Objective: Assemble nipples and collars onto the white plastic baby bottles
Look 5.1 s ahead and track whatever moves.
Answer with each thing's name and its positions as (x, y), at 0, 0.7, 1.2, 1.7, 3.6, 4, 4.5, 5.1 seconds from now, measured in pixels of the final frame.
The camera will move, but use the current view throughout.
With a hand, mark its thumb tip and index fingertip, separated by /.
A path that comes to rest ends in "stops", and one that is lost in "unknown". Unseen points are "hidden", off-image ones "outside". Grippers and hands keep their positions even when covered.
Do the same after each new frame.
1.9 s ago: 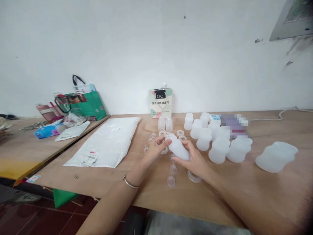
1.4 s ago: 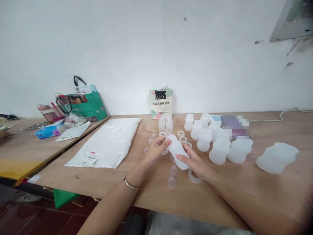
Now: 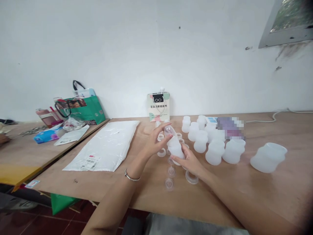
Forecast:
white plastic baby bottle: (176, 150) (178, 155) (178, 150) (175, 146) (143, 125) stops
clear nipple and collar assembly: (171, 136) (174, 139) (175, 134) (172, 132) (142, 119) stops
clear dome bottle cap: (168, 131) (172, 136) (173, 131) (171, 128) (142, 116) stops
clear silicone nipple: (169, 184) (169, 184) (169, 184) (169, 184) (169, 184) (169, 183) (175, 155) (178, 143)
translucent collar ring: (161, 153) (161, 153) (161, 153) (161, 153) (161, 153) (161, 153) (161, 151) (178, 145)
left hand: (172, 135)/(173, 124) (174, 140)/(175, 129) (175, 143)/(170, 126) (173, 141)/(174, 135) (157, 148)/(154, 145) (153, 155)/(152, 146) (165, 155)/(163, 150) (179, 150)/(180, 139)
right hand: (172, 155)/(172, 141) (173, 153)/(172, 145) (174, 150)/(173, 142) (174, 152)/(174, 140) (173, 173)/(174, 167) (169, 188)/(170, 186) (177, 152)/(178, 151) (179, 148)/(180, 141)

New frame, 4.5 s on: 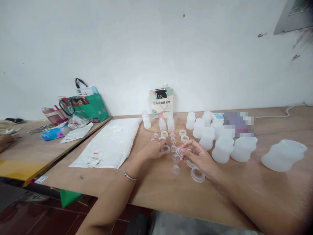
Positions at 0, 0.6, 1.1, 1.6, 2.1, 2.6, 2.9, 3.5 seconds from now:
clear silicone nipple: (179, 153) (183, 141) (183, 142) (182, 142) (180, 142) (182, 140) (179, 141) (181, 148)
translucent collar ring: (165, 149) (183, 143) (181, 144) (181, 143) (179, 142) (182, 140) (179, 141) (181, 148)
left hand: (169, 153)/(167, 148) (184, 148)/(185, 136) (182, 151)/(180, 141) (177, 144)/(177, 144) (176, 141)/(175, 141) (182, 150)/(181, 132) (180, 149)/(182, 135) (186, 158)/(187, 139)
right hand: (183, 150)/(183, 149) (184, 145)/(185, 139) (183, 146)/(186, 137) (181, 147)/(181, 135) (183, 145)/(184, 139) (182, 143)/(181, 137) (184, 144)/(181, 138) (182, 149)/(182, 147)

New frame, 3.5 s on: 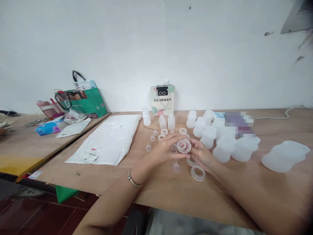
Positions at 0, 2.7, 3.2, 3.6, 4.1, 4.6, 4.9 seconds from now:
white plastic baby bottle: (284, 156) hidden (189, 141) (187, 141) (187, 143) stops
clear silicone nipple: (183, 146) (173, 133) (169, 130) (170, 131) (171, 130) stops
translucent collar ring: (183, 146) (174, 134) (173, 132) (174, 133) (175, 133) stops
left hand: (189, 156)/(190, 137) (176, 136)/(177, 131) (173, 131)/(175, 130) (175, 134)/(175, 133) (176, 136)/(177, 129) (173, 136)/(173, 125) (174, 135)/(173, 125)

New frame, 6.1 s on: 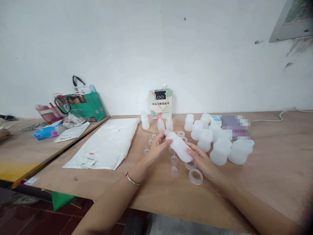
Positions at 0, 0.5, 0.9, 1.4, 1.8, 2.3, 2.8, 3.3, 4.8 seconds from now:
white plastic baby bottle: (181, 148) (182, 154) (185, 145) (185, 148) (186, 147) (187, 148) (187, 149) (181, 145) (142, 127)
clear silicone nipple: (166, 133) (170, 136) (184, 125) (180, 127) (174, 130) (177, 131) (176, 133) (170, 126) (140, 117)
translucent collar ring: (171, 137) (173, 140) (184, 131) (182, 134) (178, 135) (180, 136) (179, 137) (173, 131) (141, 121)
clear dome bottle cap: (161, 122) (161, 122) (161, 122) (158, 117) (173, 122) (176, 130) (175, 132) (170, 125) (140, 117)
left hand: (173, 140)/(173, 137) (174, 143)/(176, 140) (163, 124)/(164, 120) (161, 116)/(157, 115) (173, 123)/(173, 115) (178, 134)/(179, 125) (178, 137)/(178, 128) (181, 144)/(179, 134) (181, 170)/(177, 160)
right hand: (185, 150)/(181, 144) (181, 159)/(178, 148) (183, 150)/(183, 142) (183, 153)/(183, 144) (183, 152)/(184, 143) (182, 154)/(183, 145) (182, 154)/(182, 143) (182, 157)/(191, 140) (193, 177)/(199, 169)

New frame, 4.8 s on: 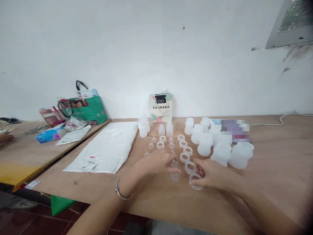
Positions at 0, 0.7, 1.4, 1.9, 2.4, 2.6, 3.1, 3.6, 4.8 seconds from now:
translucent collar ring: (196, 181) (180, 144) (181, 150) (181, 148) (180, 149) (180, 150) (179, 156) (177, 154) (180, 148)
clear silicone nipple: (175, 176) (174, 160) (174, 144) (174, 153) (176, 152) (178, 151) (179, 156) (177, 154) (169, 146)
left hand: (181, 174)/(177, 164) (177, 175)/(184, 173) (175, 142)/(176, 138) (180, 156)/(183, 149) (181, 157)/(182, 148) (182, 158)/(181, 148) (183, 162)/(180, 150) (184, 159)/(178, 149) (172, 152)/(173, 138)
right hand: (193, 182)/(200, 174) (184, 139)/(180, 144) (185, 146)/(179, 147) (185, 146)/(181, 145) (182, 152)/(180, 148) (181, 154)/(181, 149) (179, 156)/(179, 154) (178, 156)/(180, 156) (183, 149)/(183, 149)

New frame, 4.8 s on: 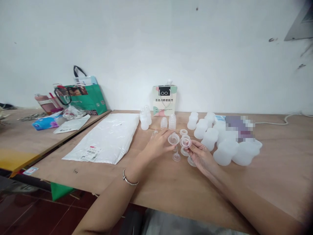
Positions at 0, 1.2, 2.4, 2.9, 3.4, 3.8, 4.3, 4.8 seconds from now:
translucent collar ring: (185, 141) (184, 140) (182, 148) (183, 147) (179, 145) (178, 145) (179, 142) (183, 146)
clear silicone nipple: (174, 139) (178, 142) (182, 148) (183, 147) (179, 144) (178, 143) (178, 140) (181, 145)
left hand: (176, 146)/(178, 131) (184, 146)/(183, 140) (190, 154)/(184, 145) (191, 153)/(186, 144) (184, 152)/(184, 141) (184, 149)/(183, 140) (185, 148)/(179, 142) (186, 151)/(183, 146)
right hand: (188, 143)/(187, 142) (185, 145)/(188, 139) (184, 149)/(185, 148) (184, 151)/(182, 145) (186, 144)/(185, 144) (190, 145)/(188, 136) unknown

